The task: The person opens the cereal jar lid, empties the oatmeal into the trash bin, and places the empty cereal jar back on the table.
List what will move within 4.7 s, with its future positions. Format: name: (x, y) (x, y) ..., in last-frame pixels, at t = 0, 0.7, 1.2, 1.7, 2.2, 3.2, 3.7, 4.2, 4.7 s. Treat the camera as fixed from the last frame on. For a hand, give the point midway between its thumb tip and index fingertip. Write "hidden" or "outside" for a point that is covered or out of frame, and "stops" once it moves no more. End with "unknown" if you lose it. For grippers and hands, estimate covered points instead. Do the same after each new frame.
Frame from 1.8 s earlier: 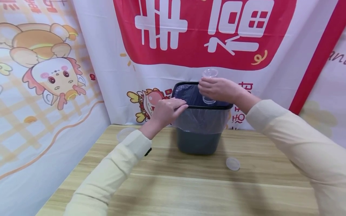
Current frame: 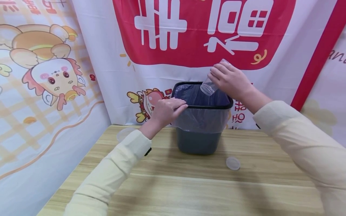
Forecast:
small clear plastic jar: (216, 78) (222, 80) (227, 83) (236, 86) (243, 92) (248, 113) (249, 121) (249, 129) (247, 137)
right hand: (213, 78) (222, 78) (227, 84) (235, 89) (241, 96) (244, 116) (245, 123) (244, 129) (242, 136)

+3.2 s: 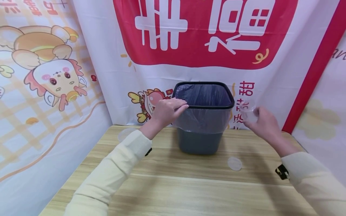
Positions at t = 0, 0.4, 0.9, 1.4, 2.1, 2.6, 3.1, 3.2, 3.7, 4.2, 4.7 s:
small clear plastic jar: (250, 113) (251, 121) (250, 129) (248, 138) (246, 143) stops
left hand: (185, 105) (185, 105) (185, 105) (185, 105) (185, 105) (185, 105) (185, 105) (185, 105) (178, 101) (157, 108) (135, 116)
right hand: (246, 116) (246, 123) (246, 129) (244, 137) (239, 140) (240, 142) (239, 141) (239, 141) (242, 143) (247, 144) (247, 151)

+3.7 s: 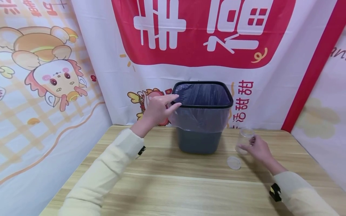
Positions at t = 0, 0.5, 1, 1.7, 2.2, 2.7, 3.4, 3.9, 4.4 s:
large clear jar with oatmeal: (129, 143) (129, 143) (129, 143) (129, 143) (131, 144) (131, 145) (132, 146) (138, 149) (151, 155)
large translucent jar lid: (127, 134) (127, 134) (127, 134) (127, 134) (128, 135) (128, 135) (129, 136) (136, 138) (152, 143)
left hand: (177, 101) (156, 107) (135, 116) (121, 129) (123, 136) (126, 138) (127, 138) (134, 140) (150, 145)
right hand: (241, 142) (246, 143) (246, 150) (232, 156) (223, 160) (215, 166) (211, 167) (210, 167) (208, 168)

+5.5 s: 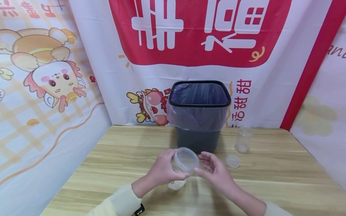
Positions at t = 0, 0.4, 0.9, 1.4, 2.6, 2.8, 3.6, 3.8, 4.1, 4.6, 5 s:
large clear jar with oatmeal: (181, 170) (186, 172) (188, 173) (188, 174) (190, 171) (190, 171) (191, 174) (190, 175) (191, 177) (190, 173) (191, 173)
large translucent jar lid: (187, 160) (192, 163) (195, 165) (196, 165) (197, 161) (198, 161) (199, 163) (198, 164) (198, 166) (196, 161) (198, 162)
left hand: (183, 163) (188, 167) (190, 168) (190, 169) (188, 169) (189, 169) (190, 173) stops

